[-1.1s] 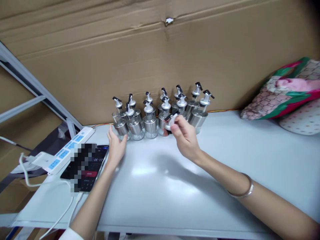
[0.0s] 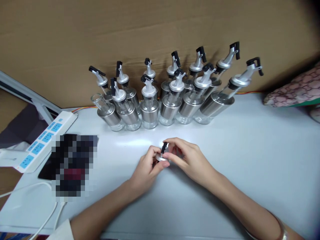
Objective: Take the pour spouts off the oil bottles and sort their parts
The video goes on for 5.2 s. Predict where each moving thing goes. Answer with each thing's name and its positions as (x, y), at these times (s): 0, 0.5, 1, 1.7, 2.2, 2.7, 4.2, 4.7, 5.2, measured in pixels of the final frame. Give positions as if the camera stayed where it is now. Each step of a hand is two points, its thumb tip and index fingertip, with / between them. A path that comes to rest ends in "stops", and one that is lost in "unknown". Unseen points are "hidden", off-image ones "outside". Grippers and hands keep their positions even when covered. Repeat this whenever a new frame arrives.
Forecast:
silver pour spout: (162, 156) (164, 163) (168, 162) (154, 150) (158, 154) (165, 156) (161, 152) (162, 154) (166, 155)
black spout lever: (164, 147) (167, 153) (164, 150) (172, 144) (180, 140) (183, 140) stops
small black spout cap: hidden hidden hidden (152, 142) (162, 144) (174, 150) hidden hidden hidden
black rubber stopper: hidden (163, 170) (166, 169) (160, 165) (156, 162) (160, 161) hidden hidden (160, 160)
left hand: (170, 159)/(163, 157) (172, 170)/(163, 166) (173, 170)/(169, 165) (159, 155)/(156, 146) (166, 160)/(158, 154) (170, 162)/(168, 154) (167, 160)/(163, 152) (167, 160)/(164, 151) (170, 163)/(164, 155)
right hand: (162, 151)/(162, 146) (164, 156)/(170, 153) (173, 146)/(175, 156) (187, 139)/(184, 141) (185, 140)/(180, 142) (175, 154)/(169, 149) (183, 144)/(178, 148) (189, 147)/(184, 151) (181, 151)/(176, 149)

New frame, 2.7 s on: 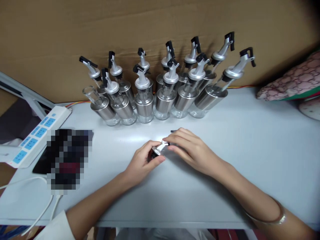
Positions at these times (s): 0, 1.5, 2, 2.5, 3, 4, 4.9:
silver pour spout: (158, 149) (155, 145) (156, 147) (159, 148) (162, 149) (160, 150) (165, 158)
small black spout cap: (167, 143) hidden hidden hidden hidden hidden (180, 144)
left hand: (163, 155)/(162, 147) (161, 152)/(157, 145) (161, 153)/(158, 145) (163, 155)/(158, 148) (158, 151)/(155, 147) (156, 149)/(154, 155) (160, 164)/(159, 161)
right hand: (168, 147)/(163, 142) (176, 137)/(172, 141) (183, 140)/(178, 144) (174, 143)/(170, 142) (166, 148)/(166, 151) (165, 154)/(161, 154) (164, 150)/(172, 163)

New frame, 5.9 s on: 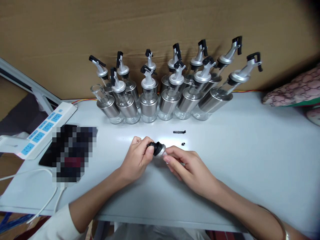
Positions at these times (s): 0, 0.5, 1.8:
silver pour spout: (162, 151) (160, 153) (155, 154)
black rubber stopper: (155, 147) (141, 132) (141, 132)
left hand: (154, 143)/(152, 152) (142, 133)/(137, 137) (153, 153)/(148, 156)
right hand: (163, 156)/(165, 164) (165, 157)/(159, 153) (165, 156)/(159, 154)

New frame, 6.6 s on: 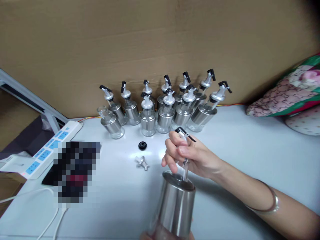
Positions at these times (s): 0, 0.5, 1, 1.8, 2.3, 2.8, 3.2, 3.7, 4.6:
glass oil bottle with steel sleeve: (176, 205) (182, 192) (179, 195) (147, 175) (128, 129) (129, 127) (130, 123) stops
silver pour spout: (184, 140) (185, 139) (195, 134) (178, 144) (127, 117) (124, 113) (157, 140) (176, 166) (168, 169)
right hand: (177, 149)/(184, 149) (178, 128)/(176, 144) (190, 119)/(189, 128) (148, 149)/(156, 147) (126, 116)/(123, 113) (128, 113)/(125, 109) (144, 139)/(152, 141) (164, 167)/(173, 166) (170, 175)/(171, 162)

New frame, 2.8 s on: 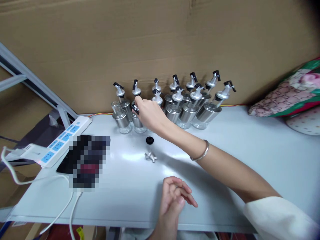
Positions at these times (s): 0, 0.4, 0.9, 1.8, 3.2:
silver pour spout: (135, 108) (169, 131) (184, 157) (177, 159) (178, 167)
left hand: (182, 196)/(181, 184) (195, 211)/(191, 190) (174, 184)/(174, 167) (174, 162)/(172, 168) (187, 173)/(178, 182)
right hand: (140, 108)/(136, 105) (157, 129)/(164, 132) (173, 157)/(182, 157) (179, 163)/(180, 153) (182, 166)/(175, 150)

